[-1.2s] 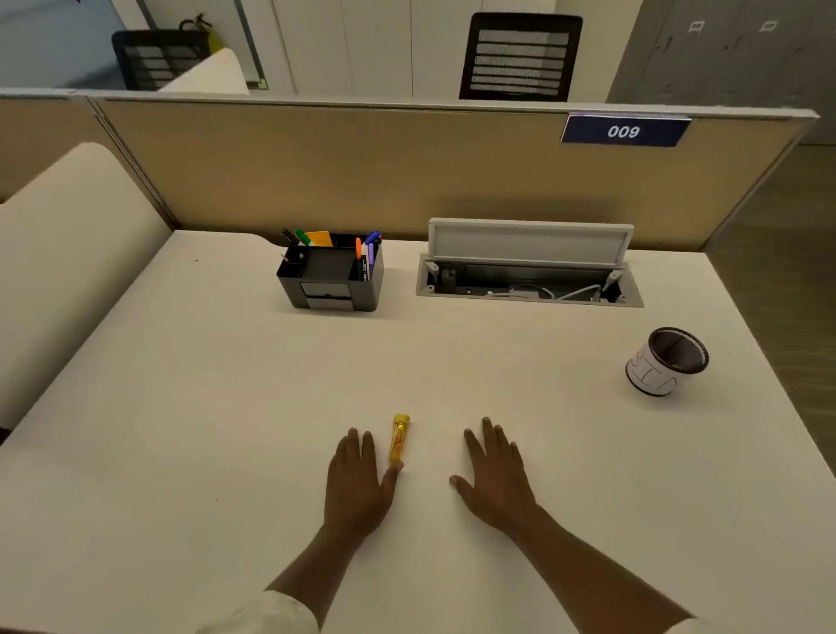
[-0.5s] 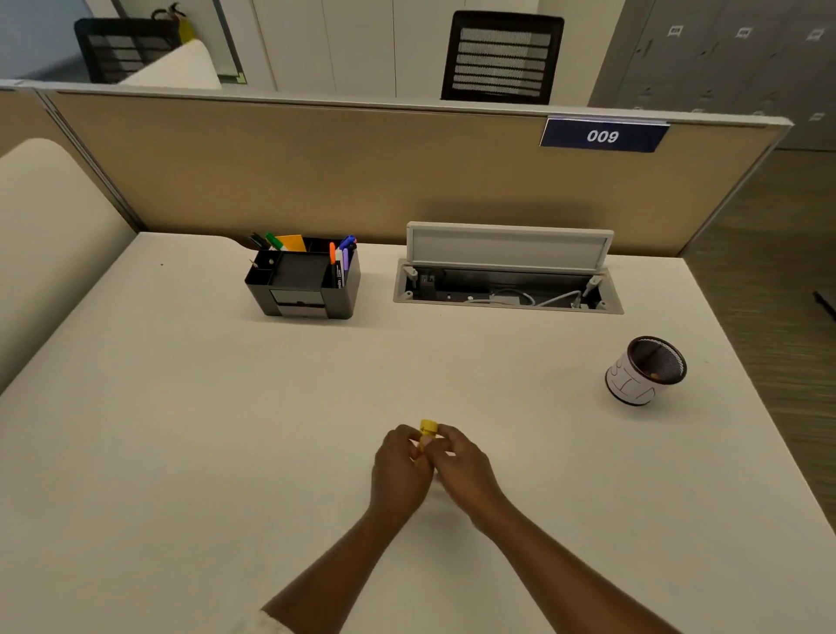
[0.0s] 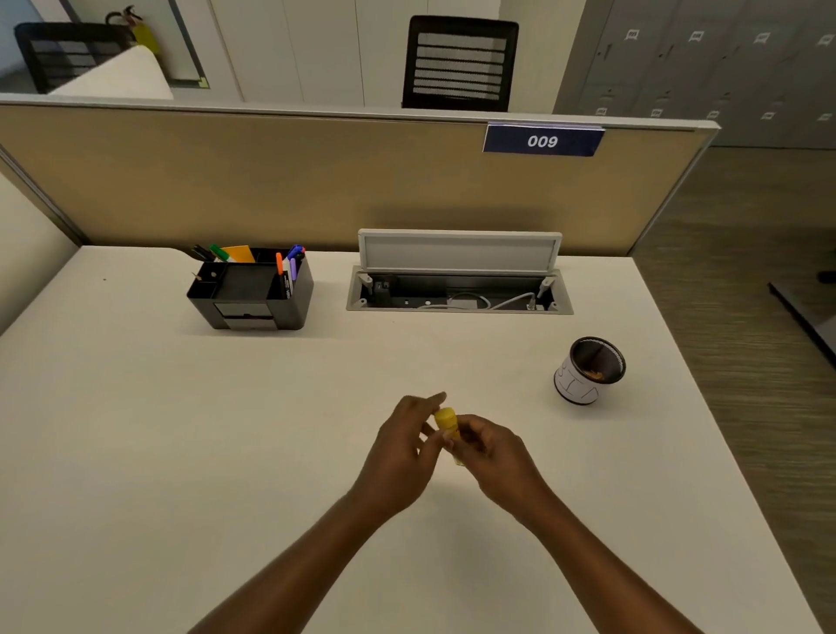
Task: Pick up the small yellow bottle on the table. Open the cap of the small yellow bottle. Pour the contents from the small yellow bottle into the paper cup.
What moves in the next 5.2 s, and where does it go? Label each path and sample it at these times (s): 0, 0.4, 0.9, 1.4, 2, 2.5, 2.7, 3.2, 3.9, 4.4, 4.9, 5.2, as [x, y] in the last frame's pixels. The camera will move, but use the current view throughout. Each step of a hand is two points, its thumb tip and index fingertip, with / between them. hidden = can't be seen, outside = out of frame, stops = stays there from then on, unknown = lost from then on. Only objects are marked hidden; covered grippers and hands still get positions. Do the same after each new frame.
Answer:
small yellow bottle: [452, 435] [517, 400] [592, 364] [619, 353] [624, 349] [634, 355] [642, 352] [629, 350] [626, 352] [628, 343] stops
yellow bottle cap: [445, 418] [507, 383] [578, 345] [606, 337] [602, 332] [586, 340] [582, 345] [575, 351] hidden hidden hidden hidden
left hand: [441, 430]/[445, 395] [515, 385]/[514, 386] [588, 341]/[586, 345] [614, 336]/[612, 338] [613, 322]/[608, 331] [588, 328]/[586, 339] [584, 334]/[581, 344] [576, 340]/[572, 349] [581, 349]/[577, 358] [591, 352]/[591, 356] [582, 354]/[580, 360] [580, 357]/[578, 363]
right hand: [443, 432]/[439, 426] [526, 396]/[500, 409] [598, 361]/[575, 365] [626, 348]/[600, 361] [635, 350]/[620, 344] [640, 358]/[637, 348] [642, 352]/[650, 337] [621, 353]/[627, 334] [616, 356]/[636, 336] [622, 346]/[631, 328] [612, 350]/[628, 311] [615, 346]/[629, 312]

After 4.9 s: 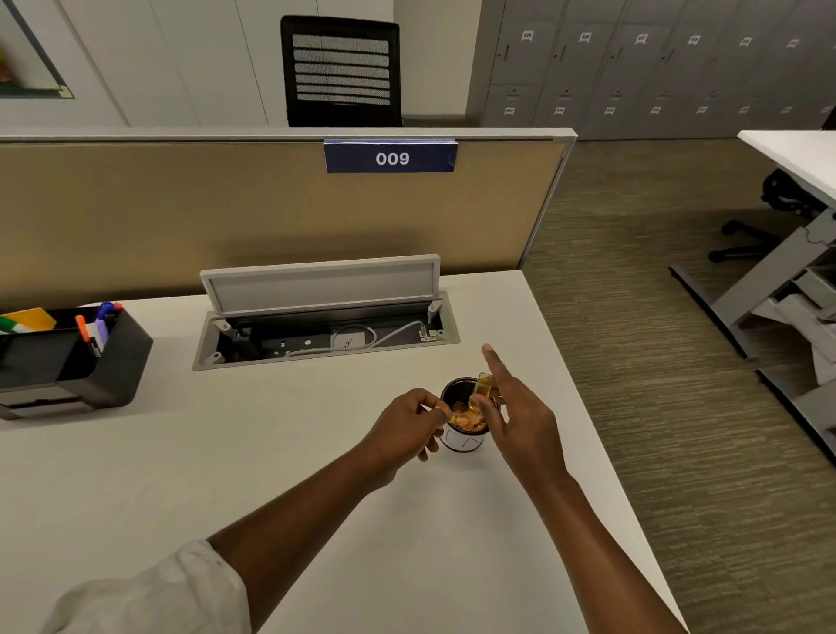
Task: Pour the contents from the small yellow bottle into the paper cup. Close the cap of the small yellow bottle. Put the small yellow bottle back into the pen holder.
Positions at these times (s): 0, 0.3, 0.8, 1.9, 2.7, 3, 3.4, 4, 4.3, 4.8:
small yellow bottle: [482, 390] [484, 387] [489, 392] [374, 460] [217, 545] [165, 568] [94, 576] [74, 507] [1, 419] [15, 370]
yellow bottle cap: hidden hidden hidden [338, 463] [177, 523] [137, 536] [82, 547] [79, 482] [23, 400] [37, 362]
left hand: [445, 408]/[445, 414] [443, 411]/[443, 417] [441, 407]/[444, 408] [336, 459]/[349, 461] [158, 542]/[201, 505] [94, 556]/[159, 509] [40, 577]/[122, 533] [66, 514]/[75, 495] outside/[0, 415] outside/[3, 362]
right hand: [475, 400]/[486, 355] [478, 395]/[488, 354] [497, 390]/[504, 368] [382, 460]/[391, 433] [206, 575]/[238, 527] [128, 610]/[181, 564] [76, 617]/[90, 608] [90, 624]/[130, 565] [84, 613]/[124, 528] [76, 625]/[145, 535]

